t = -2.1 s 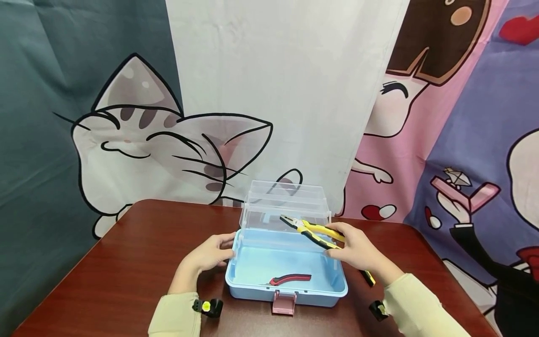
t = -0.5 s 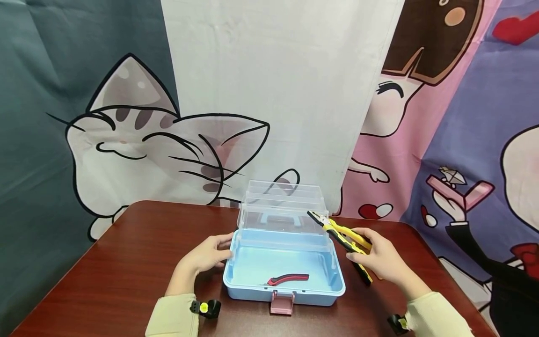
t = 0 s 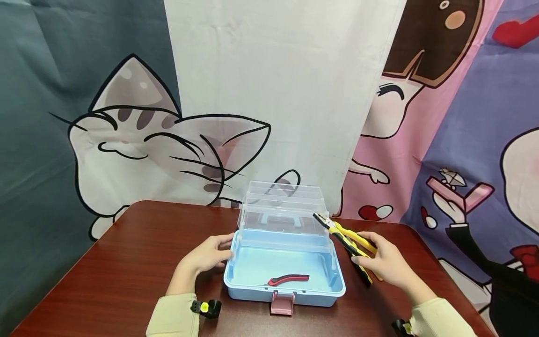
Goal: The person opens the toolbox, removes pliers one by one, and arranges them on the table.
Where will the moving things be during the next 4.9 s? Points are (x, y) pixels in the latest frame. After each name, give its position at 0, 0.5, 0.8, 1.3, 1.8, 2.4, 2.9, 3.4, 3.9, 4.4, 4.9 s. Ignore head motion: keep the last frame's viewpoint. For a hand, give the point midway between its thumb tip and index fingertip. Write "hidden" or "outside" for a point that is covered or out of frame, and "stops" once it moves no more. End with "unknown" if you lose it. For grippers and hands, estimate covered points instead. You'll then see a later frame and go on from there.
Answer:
yellow and black pliers: (342, 233) (347, 231) (351, 233) (359, 232) (363, 233) (368, 234) (372, 235) (376, 236) (378, 237) stops
right hand: (355, 247) (359, 246) (362, 247) (369, 247) (375, 248) (378, 249) (382, 251) (386, 251) stops

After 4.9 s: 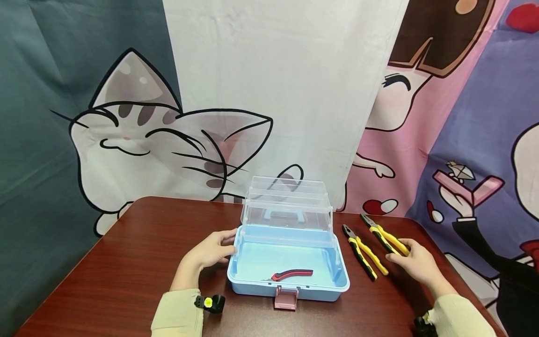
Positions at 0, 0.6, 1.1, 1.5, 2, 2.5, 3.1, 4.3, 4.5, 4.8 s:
yellow and black pliers: (383, 236) (383, 236) (382, 238) (379, 239) (378, 239) (377, 241) (375, 241) stops
right hand: (394, 250) (394, 251) (394, 252) (392, 253) (390, 254) (389, 256) (388, 256) (383, 256) stops

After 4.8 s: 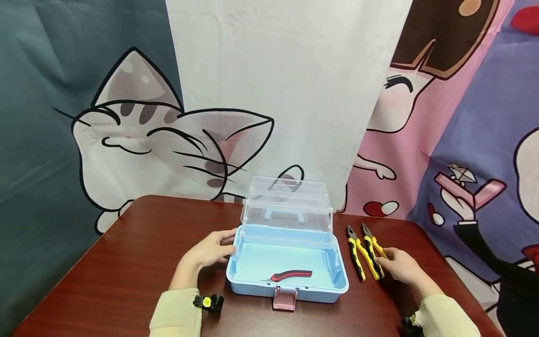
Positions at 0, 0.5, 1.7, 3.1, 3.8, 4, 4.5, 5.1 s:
right hand: (381, 256) (372, 252) (347, 247) (327, 254) (311, 265) (307, 266) (300, 269) (298, 273)

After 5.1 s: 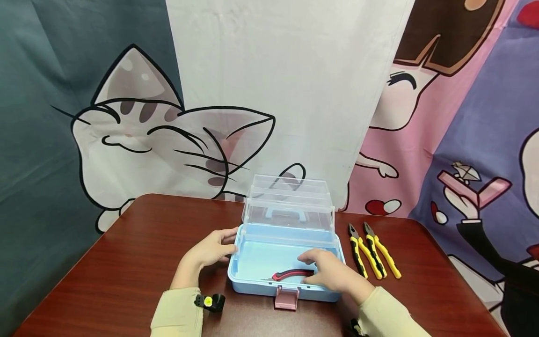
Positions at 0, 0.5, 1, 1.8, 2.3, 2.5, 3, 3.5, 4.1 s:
red and black pliers: (288, 273) (288, 274) (281, 273) (280, 270) (284, 264) (287, 262) (295, 256) (305, 252) (317, 245)
right hand: (300, 273) (301, 280) (301, 279) (295, 274) (298, 273) (301, 271) (308, 267) (319, 263) (331, 257)

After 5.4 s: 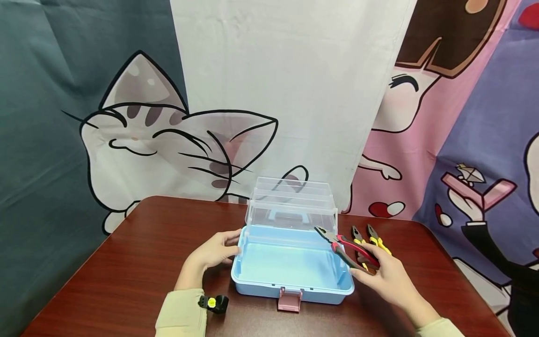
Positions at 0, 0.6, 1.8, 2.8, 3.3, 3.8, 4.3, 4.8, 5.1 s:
red and black pliers: (342, 246) (349, 245) (373, 239) (390, 237) (396, 238) (400, 238) stops
right hand: (355, 260) (362, 260) (385, 254) (401, 253) (407, 254) (410, 254) stops

